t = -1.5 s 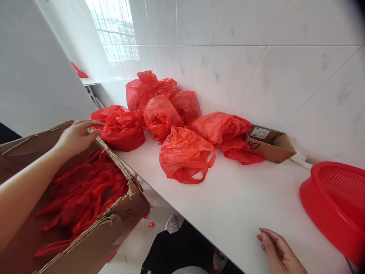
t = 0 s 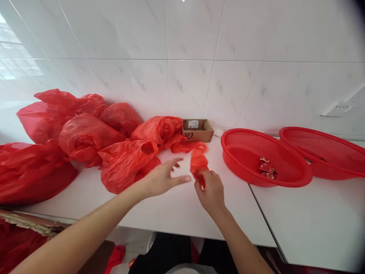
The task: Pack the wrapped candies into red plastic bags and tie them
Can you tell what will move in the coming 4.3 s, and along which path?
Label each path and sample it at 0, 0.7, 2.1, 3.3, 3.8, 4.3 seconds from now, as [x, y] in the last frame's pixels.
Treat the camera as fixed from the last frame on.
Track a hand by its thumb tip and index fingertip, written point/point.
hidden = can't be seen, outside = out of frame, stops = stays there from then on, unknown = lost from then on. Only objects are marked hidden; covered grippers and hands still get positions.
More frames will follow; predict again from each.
empty red plastic bag: [199, 162] [201, 174] [163, 186] [219, 209] [220, 204] [214, 209]
left hand: [187, 179]/[185, 161] [164, 171]/[168, 170] [140, 177]/[138, 188] [202, 189]/[205, 187] [176, 183]/[185, 181] [183, 203]/[188, 203]
right hand: [198, 179]/[196, 177] [233, 188]/[234, 189] [213, 194]/[207, 176] [255, 209]/[237, 198] [282, 217]/[268, 218] [238, 223]/[222, 213]

